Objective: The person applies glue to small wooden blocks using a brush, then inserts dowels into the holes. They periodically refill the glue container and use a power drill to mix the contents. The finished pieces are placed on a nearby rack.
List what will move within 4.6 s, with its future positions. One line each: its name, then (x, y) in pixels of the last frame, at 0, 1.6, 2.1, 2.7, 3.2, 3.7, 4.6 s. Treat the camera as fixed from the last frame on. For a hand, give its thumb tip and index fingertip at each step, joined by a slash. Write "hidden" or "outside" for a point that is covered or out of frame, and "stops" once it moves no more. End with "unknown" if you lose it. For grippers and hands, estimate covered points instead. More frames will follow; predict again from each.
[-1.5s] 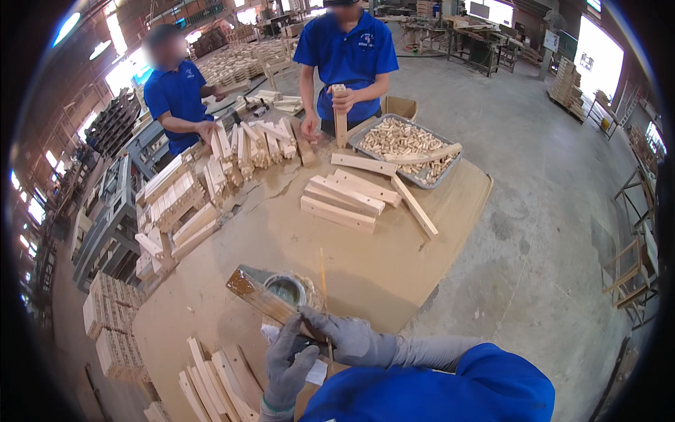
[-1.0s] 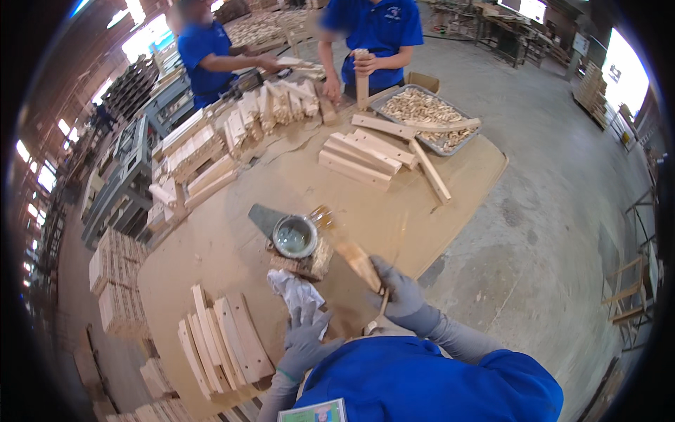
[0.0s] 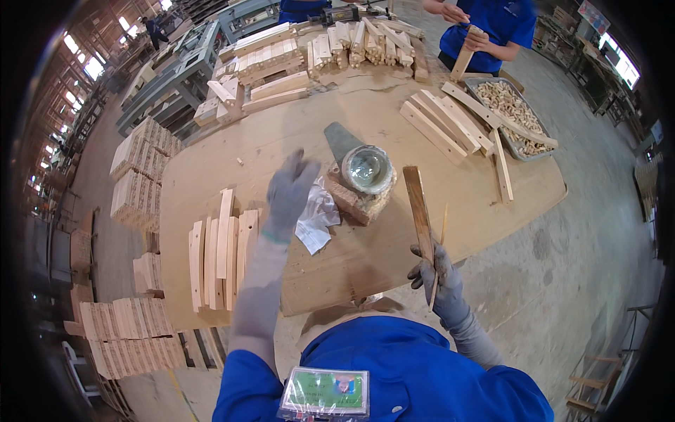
white glue cup with flat handle: (366, 170) (229, 293) (328, 285) (296, 276) (302, 281) (372, 338) (360, 397)
glue-stained wooden slat: (420, 216) (322, 216) stops
thin glue applicator stick: (439, 256) hidden (438, 322) (395, 190) (402, 206) (404, 206) hidden
left hand: (318, 165)/(307, 154) (206, 286)/(215, 273) (300, 274)/(312, 265) (267, 273)/(277, 260) (285, 293)/(280, 276) (360, 361)/(356, 344) (346, 419)/(344, 406)
right hand: (427, 266)/(431, 237) (358, 306)/(373, 294) (419, 342)/(431, 318) (423, 216)/(423, 213) (463, 224)/(441, 206) (442, 305)/(446, 301) (422, 355)/(425, 350)

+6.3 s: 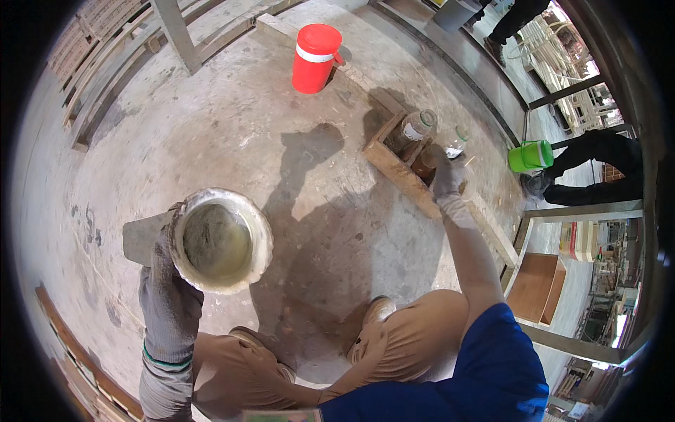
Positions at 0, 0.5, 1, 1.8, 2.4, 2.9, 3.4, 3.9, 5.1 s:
white glue cup with flat handle: (218, 241) (216, 242) (207, 231) (205, 255) (228, 255) (259, 240) (258, 250) (263, 257) (258, 307)
labelled bottle of amber liquid: (447, 153) (370, 213) (364, 209) (376, 224) stops
clear labelled bottle with green neck ring: (412, 131) (412, 131) (412, 131) (461, 113) (418, 152) (441, 359) hidden hidden hidden
left hand: (180, 264)/(168, 232) (159, 248)/(181, 230) (159, 237)/(181, 221) (153, 251)/(181, 232) (155, 253)/(199, 244) (190, 228)/(224, 212) (193, 236)/(221, 225) (186, 238)/(212, 218) (169, 287)/(199, 247)
right hand: (434, 145)/(443, 141) (362, 219)/(374, 189) (364, 224)/(382, 190) (449, 100)/(466, 86) (379, 158)/(426, 101) (448, 163)/(440, 141) (467, 175)/(461, 187) (473, 193)/(483, 230) (480, 245)/(552, 287)

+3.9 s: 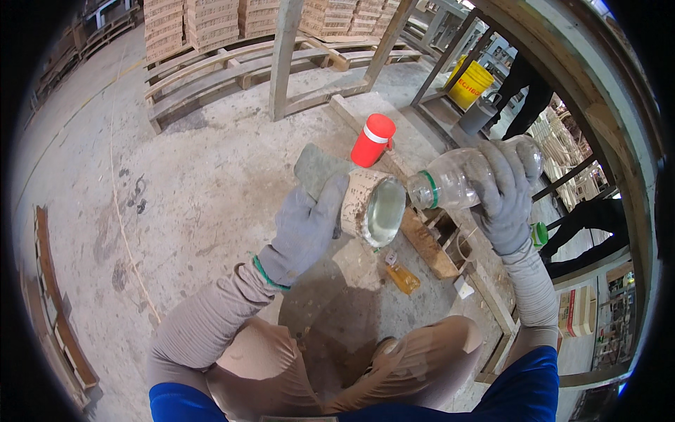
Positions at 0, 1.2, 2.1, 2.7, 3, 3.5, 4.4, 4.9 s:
white glue cup with flat handle: (372, 209) (377, 217) (378, 223) (360, 228) (350, 227) (345, 226) (335, 226) (337, 219)
clear labelled bottle with green neck ring: (471, 175) (478, 191) (455, 205) (444, 222) (448, 222) (459, 206) (444, 197) (446, 190)
left hand: (339, 182)/(345, 185) (343, 185)/(352, 184) (354, 190)/(350, 163) (344, 216)/(342, 174) (332, 221)/(328, 174) (332, 201)/(323, 180) (316, 181)/(318, 179) (317, 182)/(318, 176)
right hand: (469, 180)/(469, 165) (473, 192)/(485, 165) (445, 217)/(461, 182) (432, 230)/(438, 203) (428, 235)/(434, 208) (431, 234)/(446, 203) (427, 210)/(455, 203) (388, 282)/(400, 263)

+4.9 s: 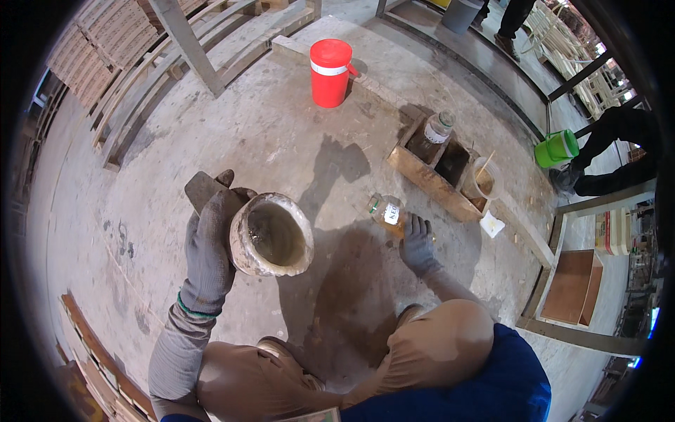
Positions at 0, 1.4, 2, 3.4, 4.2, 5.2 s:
white glue cup with flat handle: (270, 234) (289, 276) (278, 267) (299, 278) (270, 307) (268, 279)
labelled bottle of amber liquid: (399, 219) (425, 414) (383, 398) (349, 418) (341, 319) (393, 247)
left hand: (215, 204)/(230, 180) (226, 215)/(250, 177) (197, 207)/(241, 195) (257, 242)/(243, 190) (183, 237)/(216, 198) (185, 199)/(237, 208)
right hand: (399, 239)/(407, 214) (488, 179)/outside (470, 120)/(207, 398) (476, 152)/outside (425, 197)/(326, 221) (429, 203)/(406, 182)

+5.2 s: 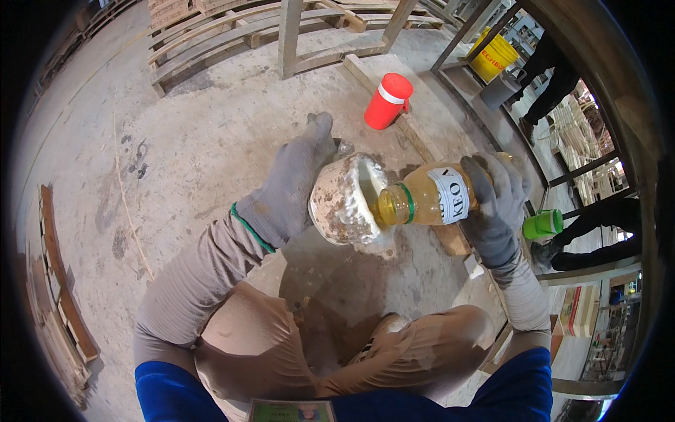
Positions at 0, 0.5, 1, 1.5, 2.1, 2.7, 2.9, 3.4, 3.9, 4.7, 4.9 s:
white glue cup with flat handle: (348, 199) (343, 197) (344, 194) (334, 194) (338, 191) (340, 186) (345, 185) (309, 192) (346, 363) hidden hidden
labelled bottle of amber liquid: (448, 194) (436, 205) (419, 228) (460, 228) (467, 185) (475, 192) (469, 198) stops
left hand: (325, 112)/(349, 141) (315, 117)/(334, 148) (325, 135)/(314, 136) (306, 118)/(321, 143) (313, 124)/(327, 148) (313, 124)/(329, 144) (318, 125)/(337, 144) (280, 172)/(277, 161) (171, 215)/(257, 224) unknown
right hand: (463, 188)/(464, 160) (448, 206)/(451, 174) (430, 239)/(424, 203) (466, 228)/(457, 216) (459, 196)/(468, 193) (466, 194)/(473, 196) (465, 205)/(469, 204) (454, 275)/(466, 265) (490, 374)/(493, 361) unknown

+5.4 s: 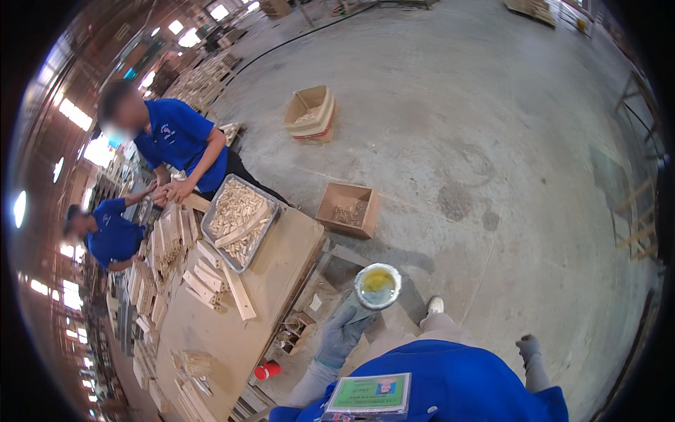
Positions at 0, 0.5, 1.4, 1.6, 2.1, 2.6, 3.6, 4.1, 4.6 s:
white glue cup with flat handle: (377, 286) (385, 176) (305, 78) (285, 87) (237, 105) (220, 123) (211, 144) (228, 162) (239, 169)
left hand: (349, 310)/(353, 292) (362, 192)/(367, 187) (297, 87)/(300, 88) (280, 94)/(283, 95) (233, 110)/(235, 112) (216, 125)/(219, 128) (207, 147)/(210, 148) (228, 161)/(229, 163) (238, 172)/(238, 174)
right hand: (516, 343)/(521, 338) (495, 235)/(497, 231) (441, 108)/(442, 109) (382, 77)/(383, 78) (296, 96)/(301, 95) (262, 108)/(263, 111) (235, 124)/(238, 125) (241, 147)/(241, 148) (238, 158)/(236, 158)

